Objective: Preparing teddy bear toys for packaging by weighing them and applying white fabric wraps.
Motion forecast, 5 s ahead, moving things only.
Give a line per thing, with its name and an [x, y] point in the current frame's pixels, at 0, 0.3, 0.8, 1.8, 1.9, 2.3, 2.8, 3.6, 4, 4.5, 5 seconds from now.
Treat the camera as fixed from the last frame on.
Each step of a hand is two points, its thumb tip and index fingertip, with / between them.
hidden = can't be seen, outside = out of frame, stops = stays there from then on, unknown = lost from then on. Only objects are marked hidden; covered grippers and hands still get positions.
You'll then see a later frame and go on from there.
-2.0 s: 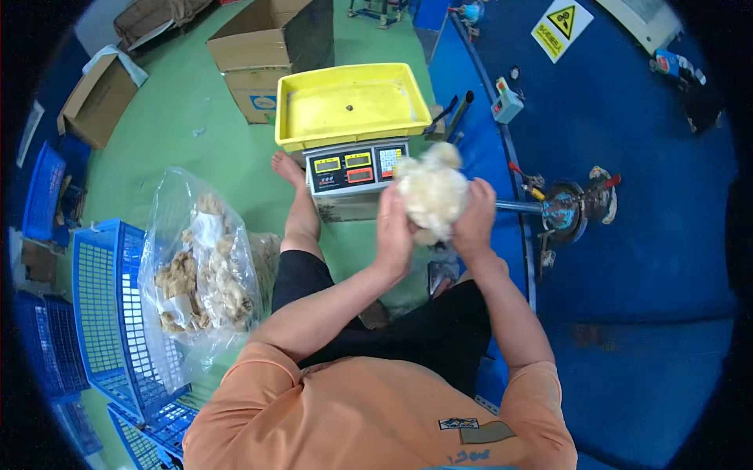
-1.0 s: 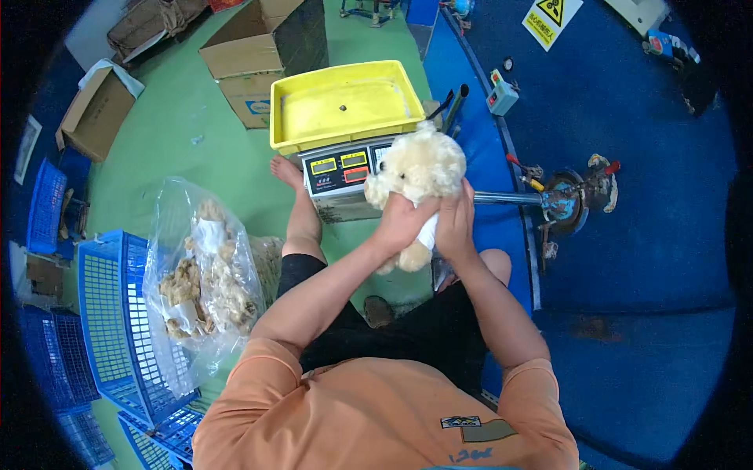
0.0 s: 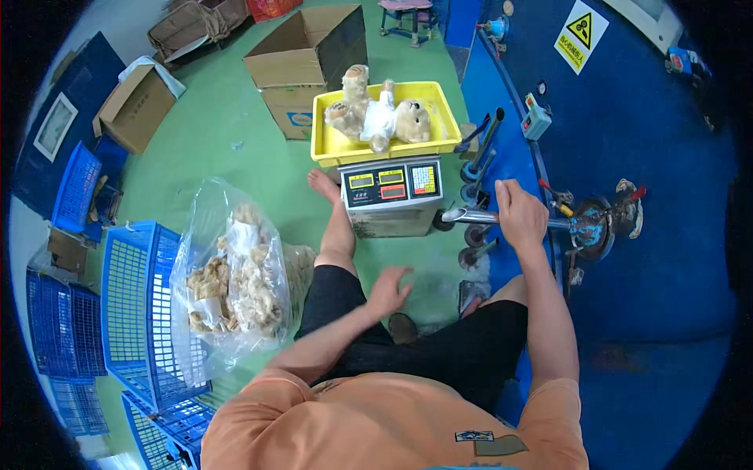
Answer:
cream teddy bear in white shirt: [376, 119] [376, 119] [374, 119] [364, 250] [366, 259] [345, 267] [365, 287] [394, 324] [421, 329] [418, 341] [401, 343]
left hand: [407, 278]/[410, 261] [370, 216]/[370, 205] [392, 111]/[396, 85] [354, 245]/[358, 221] [360, 256]/[357, 225] [347, 254]/[303, 219] [343, 258]/[323, 240] [391, 298]/[373, 271] [425, 325]/[396, 283] [420, 341]/[399, 296] [415, 347]/[384, 296]
right hand: [500, 187]/[507, 195] [500, 186]/[508, 196] [500, 188]/[506, 195] [405, 256]/[396, 238] [403, 266]/[394, 249] [366, 296]/[369, 273] [374, 286]/[377, 281] [407, 319]/[408, 328] [426, 342]/[431, 351] [425, 362]/[424, 361] [426, 362]/[426, 363]

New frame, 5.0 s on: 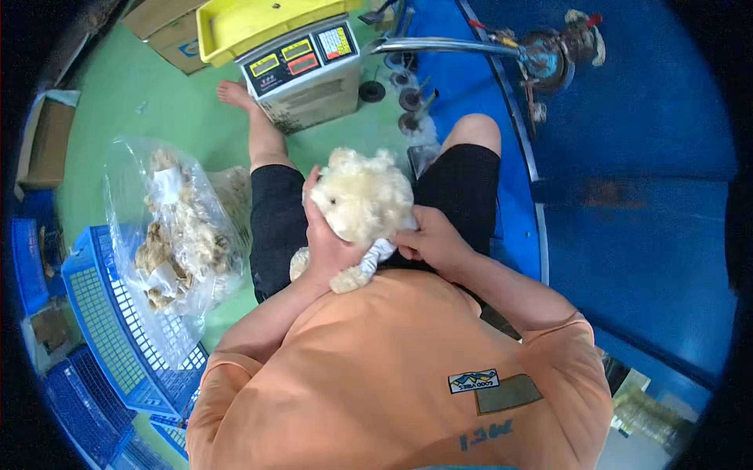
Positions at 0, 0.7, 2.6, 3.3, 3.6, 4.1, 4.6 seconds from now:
cream teddy bear in white shirt: [359, 223] [362, 222] [445, 178] [128, 255] [86, 355] [113, 348] [113, 348]
cream teddy bear in white shirt: [162, 277] [162, 277] [162, 277] [162, 277] [162, 277] [164, 262] [154, 181]
left hand: [375, 222]/[319, 170] [379, 252]/[363, 200] [430, 157]/[438, 139] [115, 287]/[110, 268] [94, 294]/[93, 287] [148, 254]/[147, 253] [123, 159]/[119, 152]
right hand: [394, 236]/[395, 238] [385, 244]/[382, 247] [514, 338]/[516, 312] [285, 190]/[269, 177] [338, 192]/[332, 190] [353, 190]/[348, 190] [229, 145]/[190, 93]

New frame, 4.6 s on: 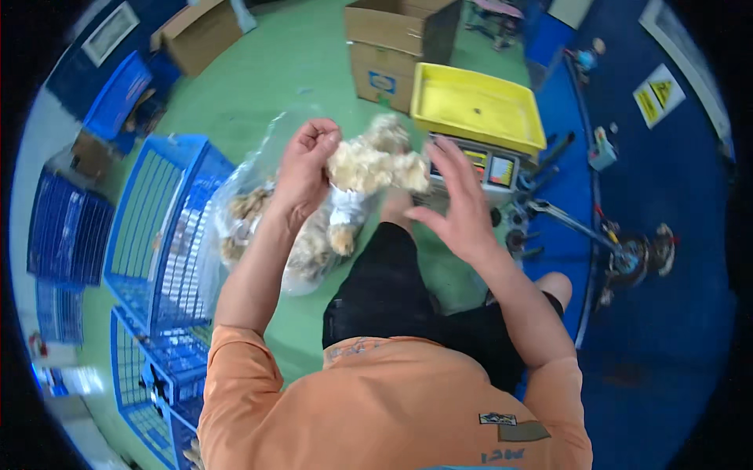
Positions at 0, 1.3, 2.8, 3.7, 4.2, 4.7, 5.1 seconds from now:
cream teddy bear in white shirt: [365, 182] [484, 236] [559, 228] [567, 228] [562, 226] [527, 204] [572, 219]
left hand: [334, 138]/[334, 129] [480, 209]/[484, 205] [537, 205]/[540, 192] [537, 185]/[540, 177] [538, 188]/[534, 185] [508, 160]/[508, 163] [542, 195]/[542, 198]
right hand: [421, 202]/[430, 150] [493, 245]/[497, 235] [573, 235]/[583, 225] [586, 225]/[590, 231] [589, 219]/[592, 231] [562, 198]/[569, 202] [602, 218]/[604, 226]

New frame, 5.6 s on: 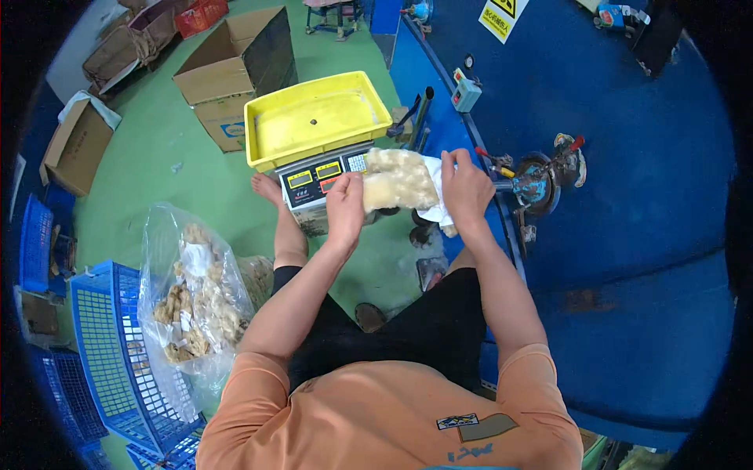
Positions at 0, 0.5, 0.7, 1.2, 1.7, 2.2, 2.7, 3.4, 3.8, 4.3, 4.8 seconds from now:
cream teddy bear in white shirt: [409, 184] [398, 196] [400, 188] [395, 197] [387, 197] [433, 200] [387, 202] [421, 194] [408, 195] [404, 201] [400, 196]
left hand: [356, 175]/[368, 181] [378, 195]/[385, 201] [364, 175]/[382, 181] [360, 175]/[381, 183] [362, 215]/[355, 189] [409, 208]/[407, 186] [366, 178]/[365, 170] [377, 177]/[398, 175] [368, 174]/[389, 177] [363, 173]/[382, 171] [382, 187]/[392, 176]
right hand: [448, 158]/[456, 165] [422, 187]/[426, 180] [424, 183]/[424, 173] [428, 197]/[424, 183] [406, 194]/[411, 177] [444, 169]/[456, 177] [394, 167]/[409, 171] [442, 166]/[453, 166] [408, 201]/[413, 175] [408, 200]/[409, 178] [424, 192]/[429, 178]

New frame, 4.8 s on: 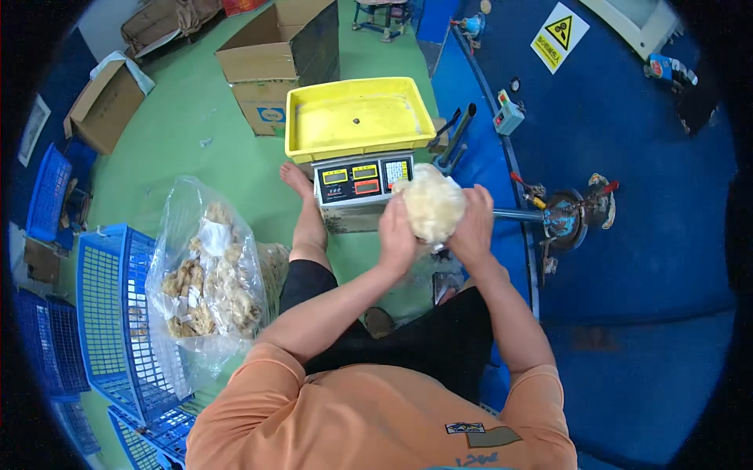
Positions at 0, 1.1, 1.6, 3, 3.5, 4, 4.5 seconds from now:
cream teddy bear in white shirt: [433, 209] [443, 212] [418, 213] [360, 136] [351, 113] [351, 113] [345, 116]
left hand: [420, 199]/[430, 189] [416, 197]/[431, 191] [387, 193]/[403, 184] [348, 142]/[342, 145] [315, 160]/[300, 153] [315, 160]/[309, 149] [363, 122]/[351, 110]
right hand: [457, 209]/[464, 196] [451, 212]/[456, 197] [431, 212]/[435, 195] [465, 200]/[473, 192] [470, 193]/[475, 193] stops

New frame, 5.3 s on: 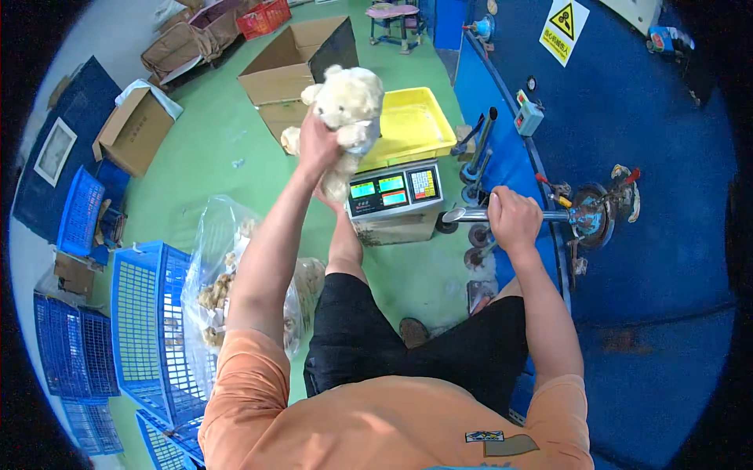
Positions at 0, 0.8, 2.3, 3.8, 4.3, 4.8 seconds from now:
cream teddy bear in white shirt: [341, 129] [342, 275] hidden hidden hidden hidden
cream teddy bear in white shirt: [245, 239] [245, 239] [277, 263] [418, 221] [486, 221] [460, 225]
left hand: [350, 129]/[344, 110] [344, 262]/[346, 244] [240, 284]/[243, 275] [409, 194]/[419, 192] [461, 219]/[461, 200] [441, 216]/[445, 200]
right hand: [494, 194]/[499, 198] [369, 294]/[361, 262] [319, 245]/[313, 236] [419, 255]/[420, 236] [515, 221]/[522, 206] [473, 216]/[480, 205]

